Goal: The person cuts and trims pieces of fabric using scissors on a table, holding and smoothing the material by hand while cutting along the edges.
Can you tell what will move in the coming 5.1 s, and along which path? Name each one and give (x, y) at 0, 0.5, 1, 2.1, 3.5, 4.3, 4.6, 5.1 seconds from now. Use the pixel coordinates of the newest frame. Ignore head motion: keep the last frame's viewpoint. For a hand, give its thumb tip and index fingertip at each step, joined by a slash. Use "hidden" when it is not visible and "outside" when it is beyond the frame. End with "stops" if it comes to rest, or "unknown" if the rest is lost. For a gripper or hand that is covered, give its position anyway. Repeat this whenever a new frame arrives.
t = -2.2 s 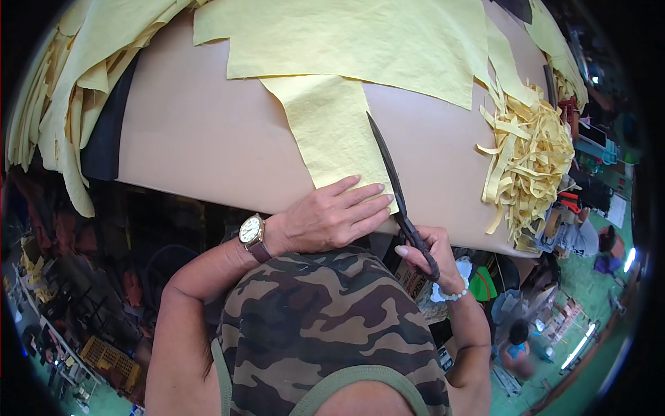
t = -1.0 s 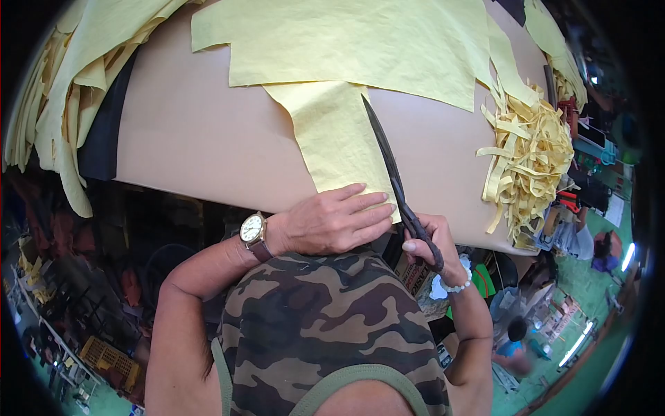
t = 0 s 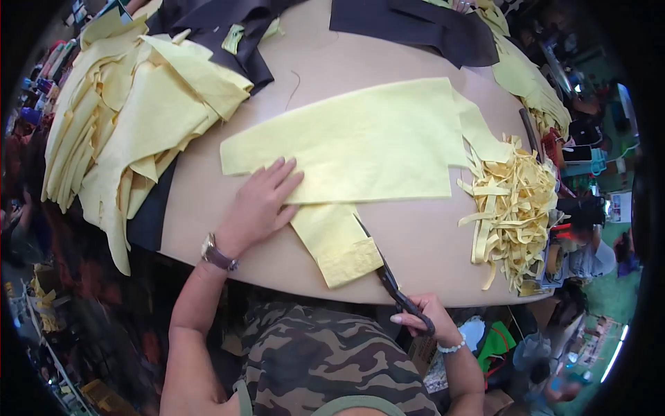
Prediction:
large black scissors: (388, 279) (400, 297) (396, 299) (397, 313) (383, 286) (395, 296) (377, 281) (392, 308)
yellow T-shaped fabric piece: (348, 166) (332, 125) (341, 135) (314, 163) (322, 152) (340, 155) (335, 130) (327, 143)
left hand: (289, 204)/(301, 175) (304, 57)/(309, 53) (328, 112)/(346, 84) (359, 136)/(358, 105) (338, 287)/(328, 258) (326, 188)/(310, 151) (314, 146)/(309, 107) (341, 260)/(335, 237)
right hand: (392, 319)/(409, 322) (405, 335)/(421, 338) (399, 337)/(417, 339) (392, 344)/(412, 346) (386, 329)/(401, 334) (398, 338)/(409, 342) (383, 326)/(391, 328) (409, 356)/(409, 354)

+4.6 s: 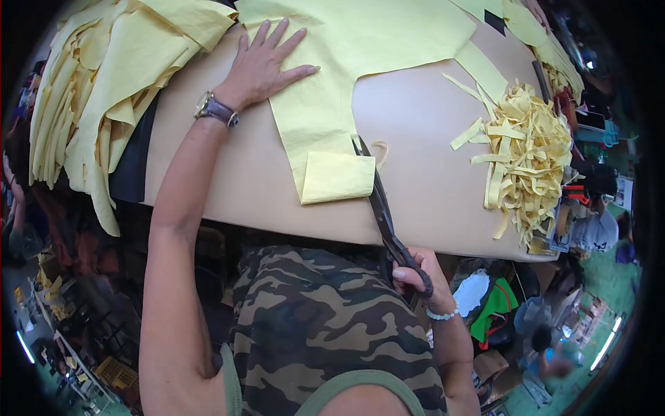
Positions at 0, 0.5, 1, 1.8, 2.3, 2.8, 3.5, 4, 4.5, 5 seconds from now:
large black scissors: (383, 218) (401, 252) (396, 231) (378, 194) (376, 196) (379, 202) (376, 209) (372, 211) stops
yellow T-shaped fabric piece: (332, 52) (323, 60) (318, 60) (313, 67) (310, 73) (308, 79) (306, 82) (314, 84) (337, 53) (345, 53)
left hand: (308, 70)/(303, 30) (342, 193)/(334, 166) (325, 195)/(333, 169) (333, 207)/(356, 176) unknown
right hand: (391, 272)/(399, 276) (420, 309)/(418, 306) (418, 287)/(413, 286) (395, 248)/(393, 251) (394, 245)/(393, 250) (384, 248)/(391, 253) (377, 253)/(386, 259) (371, 255)/(377, 262) (366, 253)/(376, 264) (364, 253)/(370, 263)

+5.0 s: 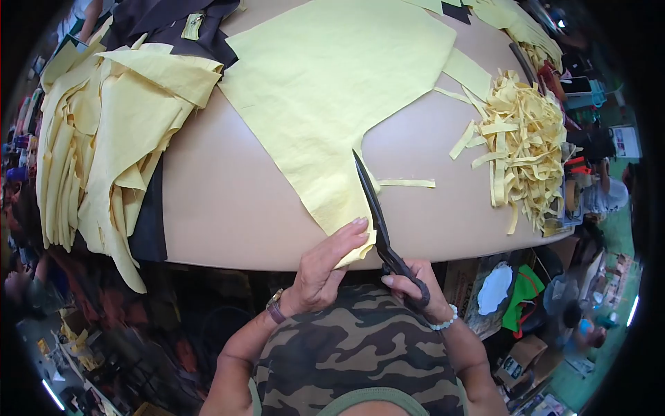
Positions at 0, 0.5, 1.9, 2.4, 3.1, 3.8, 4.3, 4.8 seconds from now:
large black scissors: (382, 237) (380, 234) (400, 235) (398, 240) (404, 241) (403, 219) (407, 244) (408, 233)
yellow T-shaped fabric piece: (332, 94) (335, 92) (353, 110) (347, 114) (342, 121) (336, 130) (337, 142) (332, 147)
left hand: (342, 260)/(364, 235) (337, 261)/(358, 237) (374, 193)/(364, 120) (380, 190)/(363, 130) (385, 194)/(363, 142) (389, 201)/(363, 152) (381, 210)/(388, 175) (378, 196)/(386, 181)
right hand: (385, 278)/(392, 285) (381, 277)/(388, 285) (397, 279)/(400, 288) (393, 283)/(394, 290) (392, 284)/(388, 288) (392, 281)/(385, 283) (396, 288)/(393, 290) (406, 281)/(399, 288)

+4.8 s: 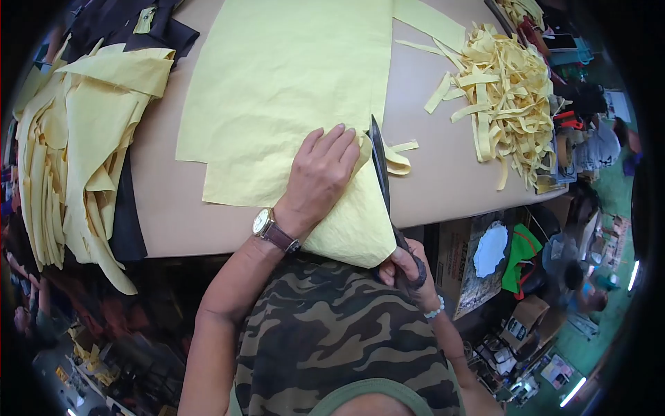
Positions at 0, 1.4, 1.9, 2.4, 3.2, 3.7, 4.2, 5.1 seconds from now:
large black scissors: (386, 196) (382, 178) (381, 177) (381, 177) (382, 183) (382, 174) (384, 160) (387, 141)
yellow T-shaped fabric piece: (291, 112) (292, 120) (290, 122) (293, 122) (302, 101) (302, 95) (305, 88) (292, 84)
left hand: (348, 159)/(354, 141) (352, 155)/(357, 141) (351, 156)/(355, 139) (351, 158)/(355, 142) (353, 158)/(356, 146) (354, 163)/(354, 151) (348, 169)/(351, 153) (338, 172)/(346, 151)
right hand: (389, 249)/(382, 257) (375, 244)/(360, 239) (371, 247)/(361, 244) (372, 245)/(362, 238) (375, 241)/(369, 223) (377, 230)/(367, 209) (378, 218)/(371, 192) (387, 192)/(378, 186)

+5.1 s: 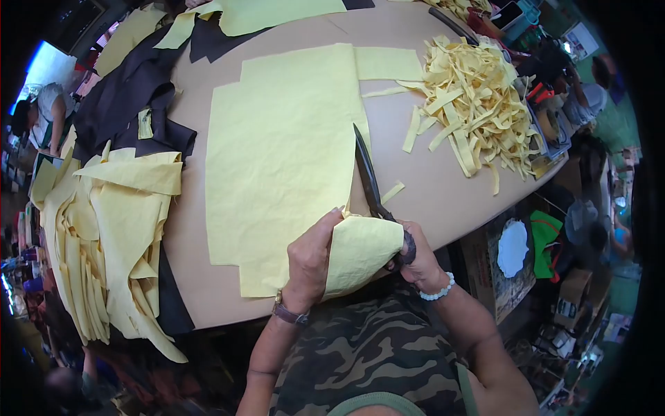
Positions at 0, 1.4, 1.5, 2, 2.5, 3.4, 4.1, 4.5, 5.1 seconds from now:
large black scissors: (372, 196) (357, 180) (352, 183) (353, 248) (346, 238) (336, 231) (332, 236) (327, 240) (321, 241)
yellow T-shaped fabric piece: (284, 172) (277, 189) (270, 210) (257, 284) (260, 273) (253, 278) (246, 268) stops
left hand: (339, 233)/(340, 215) (290, 185)/(263, 162) (297, 204)/(260, 186) (287, 232)/(252, 220) (296, 237)/(247, 223) (283, 242)/(240, 229) (276, 243)/(241, 228) (274, 242)/(242, 229) (254, 233)/(223, 215)
right hand: (383, 238)/(375, 234) (379, 217)/(374, 220) (382, 216)/(378, 222) (386, 268)/(391, 268) (385, 263)/(396, 264) (371, 244)/(379, 244) (371, 260)/(373, 263) (361, 264)/(367, 267) (354, 269)/(355, 269)

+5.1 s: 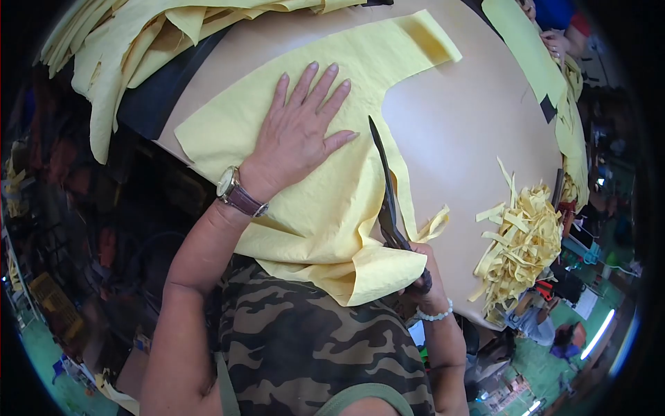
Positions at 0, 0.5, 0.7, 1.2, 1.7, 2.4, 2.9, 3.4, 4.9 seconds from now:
large black scissors: (389, 208) (383, 203) (382, 204) (376, 200) (372, 203) (371, 198) (368, 188) (367, 191) (365, 178)
left hand: (352, 134)/(346, 83) (351, 135)/(347, 87) (348, 132)/(347, 87) (346, 135)/(348, 90) (344, 119)/(347, 85) unknown
right hand: (395, 261)/(384, 257) (391, 257)/(379, 250) (393, 264)/(377, 258) (380, 256)/(369, 245) (371, 262)/(362, 256) (373, 259)/(360, 256) (373, 246)/(354, 242) (371, 258)/(352, 241) (361, 239)/(348, 228)

